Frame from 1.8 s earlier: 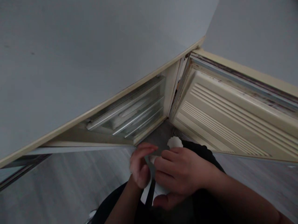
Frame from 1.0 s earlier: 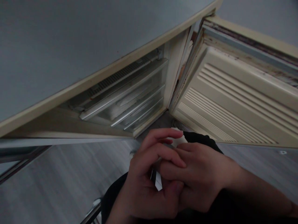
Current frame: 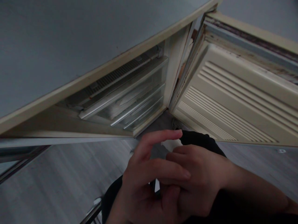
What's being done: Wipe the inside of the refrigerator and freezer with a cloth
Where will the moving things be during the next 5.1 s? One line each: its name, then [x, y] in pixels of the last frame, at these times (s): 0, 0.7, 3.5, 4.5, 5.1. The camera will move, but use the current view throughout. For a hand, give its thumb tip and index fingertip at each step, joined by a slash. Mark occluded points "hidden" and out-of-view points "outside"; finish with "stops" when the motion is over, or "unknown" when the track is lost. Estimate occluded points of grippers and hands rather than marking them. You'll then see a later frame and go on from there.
white cloth: [172, 144] [170, 139] hidden [161, 127] [157, 108]
white plastic freezer drawer: [138, 102] [138, 102] [138, 103] [144, 115] [145, 121]
left hand: [188, 189]/[185, 178] [185, 202]/[179, 194] [131, 114]/[130, 114] [147, 128]/[145, 125] [152, 138]/[154, 131]
right hand: [161, 209]/[168, 188] [163, 206]/[164, 193] unknown

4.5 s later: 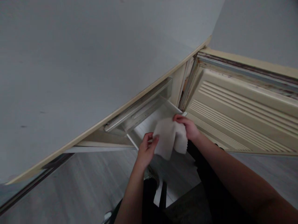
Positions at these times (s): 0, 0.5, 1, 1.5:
white cloth: [169, 136] [165, 119] [165, 127] [163, 127]
white plastic freezer drawer: [154, 126] [155, 131] [158, 131] [158, 132]
left hand: [157, 138]/[155, 135] [162, 147]/[163, 141] [164, 150]/[166, 145] [159, 155]/[163, 147]
right hand: [177, 122]/[170, 121] [159, 136]/[155, 126] [165, 139]/[167, 139] [161, 132]/[157, 125]

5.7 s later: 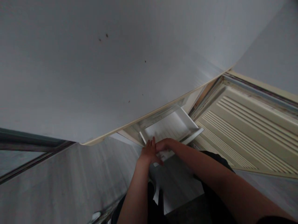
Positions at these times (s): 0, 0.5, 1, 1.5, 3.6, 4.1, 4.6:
white cloth: [158, 154] [191, 127] [185, 115] [190, 128] hidden hidden [205, 134]
right hand: [156, 156]/[154, 158] [192, 123]/[190, 124] [190, 122]/[185, 113] [191, 140]/[184, 137] unknown

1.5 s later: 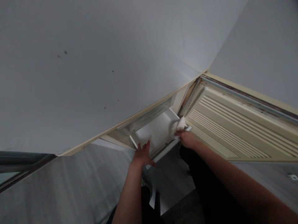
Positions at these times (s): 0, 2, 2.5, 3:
white cloth: [179, 127] hidden hidden [194, 131]

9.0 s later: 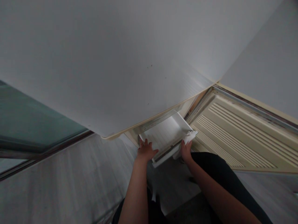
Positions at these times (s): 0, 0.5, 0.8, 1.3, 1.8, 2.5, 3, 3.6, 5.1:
white cloth: hidden [152, 171] [167, 168] [174, 140] [164, 132] [167, 136] [167, 134] [166, 147] [166, 147]
white plastic freezer drawer: [168, 136] [167, 137] [167, 137] [165, 130] [161, 127] [166, 122] stops
left hand: [158, 150]/[151, 143] [158, 151]/[151, 144] [157, 150]/[150, 143] [169, 141]/[168, 137] [159, 135]/[153, 132] [164, 132]/[162, 132] [166, 136]/[165, 135] [168, 143]/[169, 142] [165, 140]/[166, 140]

